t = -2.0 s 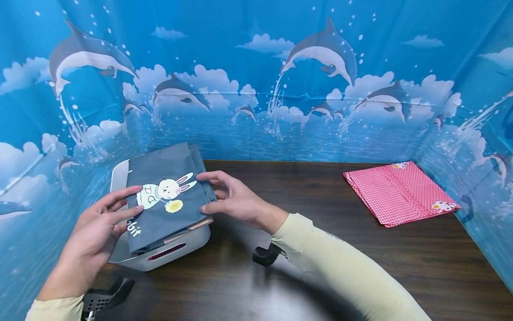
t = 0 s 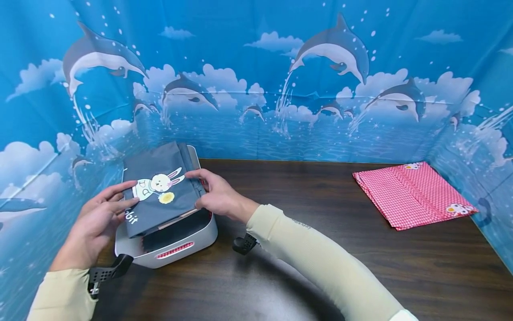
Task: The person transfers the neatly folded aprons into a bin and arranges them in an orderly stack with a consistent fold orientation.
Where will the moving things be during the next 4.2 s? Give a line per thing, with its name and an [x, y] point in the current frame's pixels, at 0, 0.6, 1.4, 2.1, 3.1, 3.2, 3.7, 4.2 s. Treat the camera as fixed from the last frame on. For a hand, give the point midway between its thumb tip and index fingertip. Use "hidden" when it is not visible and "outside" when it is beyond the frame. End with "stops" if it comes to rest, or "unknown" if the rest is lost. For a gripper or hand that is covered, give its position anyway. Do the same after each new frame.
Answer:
dark gray folded apron with rabbit print: [160, 186] [161, 187] [160, 187] [158, 185] [158, 185] [160, 186] [162, 188] [172, 208]
right hand: [183, 191] [186, 192] [186, 191] [184, 188] [185, 189] [186, 190] [187, 193] [207, 190]

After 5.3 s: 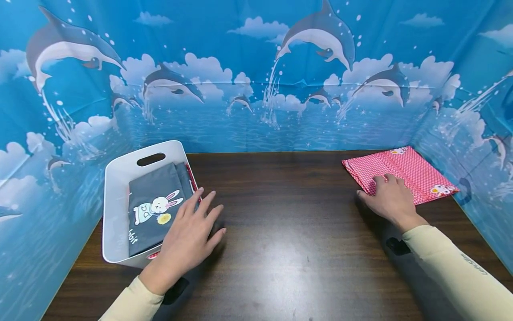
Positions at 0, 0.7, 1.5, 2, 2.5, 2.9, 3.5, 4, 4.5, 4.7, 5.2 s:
red gingham folded apron: [398, 176] [387, 177] [331, 190] [315, 205] [310, 207] [303, 210] [301, 211] [301, 215] stops
left hand: [218, 220] [217, 222] [237, 213] [287, 224] [286, 232] [285, 239] [286, 227] [283, 226] [269, 213] stops
right hand: [361, 188] [360, 195] [320, 222] [310, 240] [309, 242] [313, 230] [312, 231] [314, 228] [328, 213] [324, 216] [320, 216]

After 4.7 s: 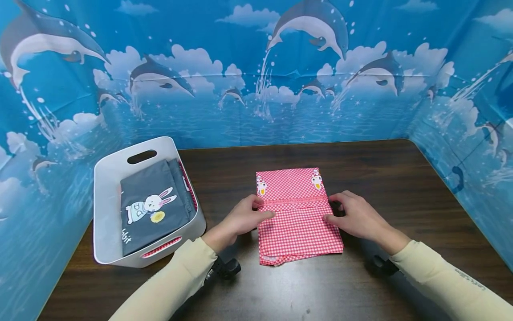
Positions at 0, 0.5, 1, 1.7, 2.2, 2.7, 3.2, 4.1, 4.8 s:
left hand: [264, 208] [265, 208] [260, 202] [257, 201] [260, 214] [258, 218] stops
right hand: [319, 209] [315, 209] [317, 209] [314, 205] [311, 216] stops

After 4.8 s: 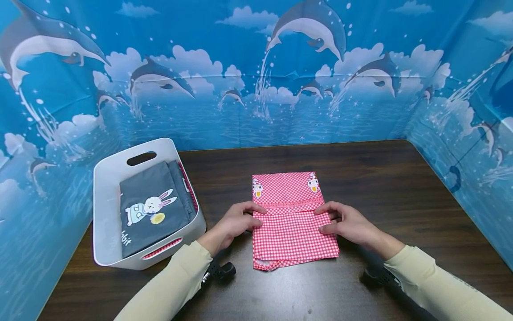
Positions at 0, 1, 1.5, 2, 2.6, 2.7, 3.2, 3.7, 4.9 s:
left hand: [258, 219] [258, 218] [258, 218] [258, 218] [258, 217] [258, 217] [258, 217] [258, 217] [249, 207]

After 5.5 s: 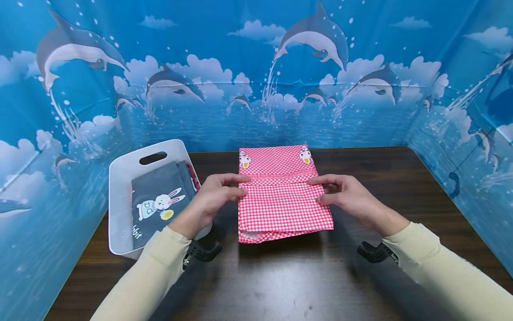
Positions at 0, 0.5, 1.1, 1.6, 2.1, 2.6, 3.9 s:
red gingham folded apron: [281, 189] [278, 178] [260, 176] [217, 178] [165, 189] [142, 194] [145, 189]
left hand: [242, 185] [235, 173] [219, 171] [176, 173] [122, 183] [92, 189] [97, 188]
right hand: [306, 192] [305, 178] [288, 176] [247, 177] [195, 185] [177, 185] [177, 183]

